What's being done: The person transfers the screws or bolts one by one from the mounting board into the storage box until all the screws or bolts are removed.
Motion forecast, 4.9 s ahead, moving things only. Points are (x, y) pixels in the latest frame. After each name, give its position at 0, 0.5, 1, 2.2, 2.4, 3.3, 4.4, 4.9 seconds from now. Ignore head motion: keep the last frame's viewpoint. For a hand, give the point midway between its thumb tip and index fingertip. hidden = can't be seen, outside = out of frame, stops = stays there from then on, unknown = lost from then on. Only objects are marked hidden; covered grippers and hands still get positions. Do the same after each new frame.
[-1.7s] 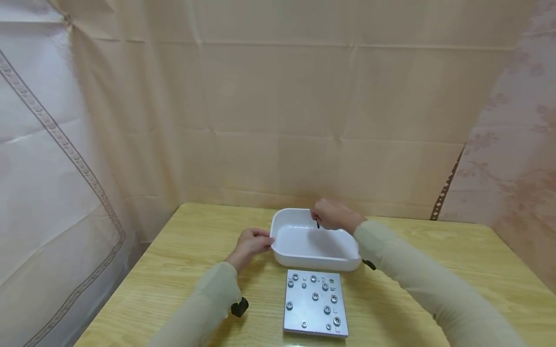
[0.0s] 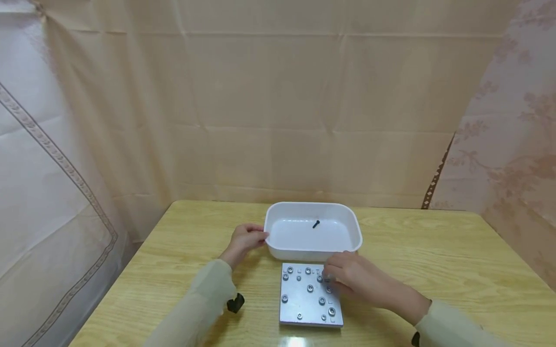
silver socket-head bolt: (329, 289) hidden hidden hidden hidden hidden (329, 288) (328, 277)

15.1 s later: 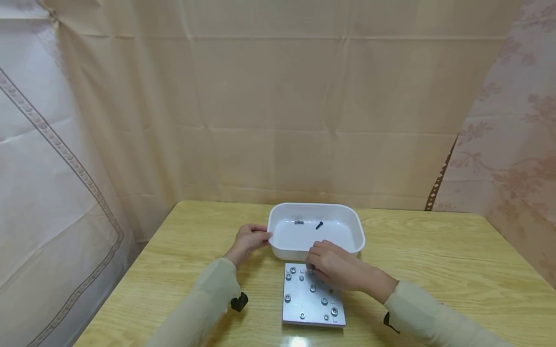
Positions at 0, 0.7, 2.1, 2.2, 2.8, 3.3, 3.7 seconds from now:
silver socket-head bolt: (312, 267) (312, 265) (309, 245) (310, 243) (313, 235) (315, 229) (314, 224)
right hand: (310, 270) (309, 269) (309, 244) (310, 242) (312, 232) (315, 226) (313, 218)

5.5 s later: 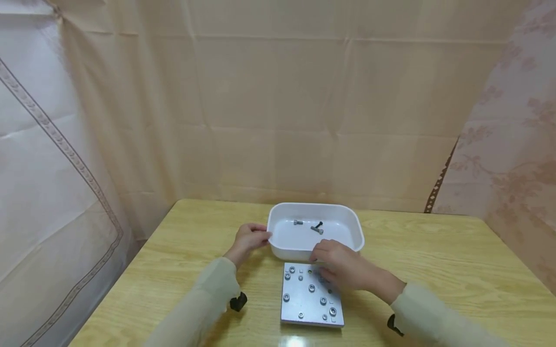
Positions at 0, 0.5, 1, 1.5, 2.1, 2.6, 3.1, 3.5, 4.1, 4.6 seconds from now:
silver socket-head bolt: (311, 288) (312, 287) (311, 287) (311, 286) (311, 286) (312, 285) (312, 285) (312, 283) (313, 281) (313, 275)
right hand: (315, 267) (311, 287) (308, 289) (308, 289) (307, 289) (309, 289) (308, 287) (309, 286) (310, 285) (309, 278)

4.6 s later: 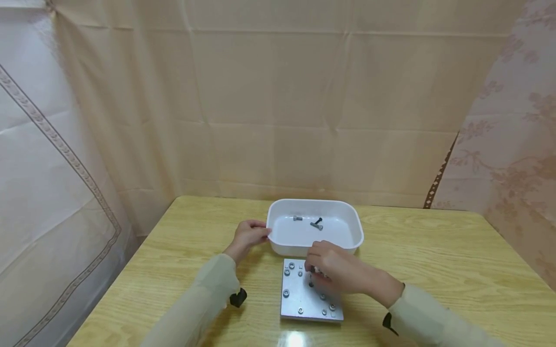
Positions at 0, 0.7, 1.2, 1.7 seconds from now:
silver socket-head bolt: (312, 272) (311, 266) (311, 256) (312, 239)
right hand: (309, 274) (310, 265) (308, 257) (311, 241)

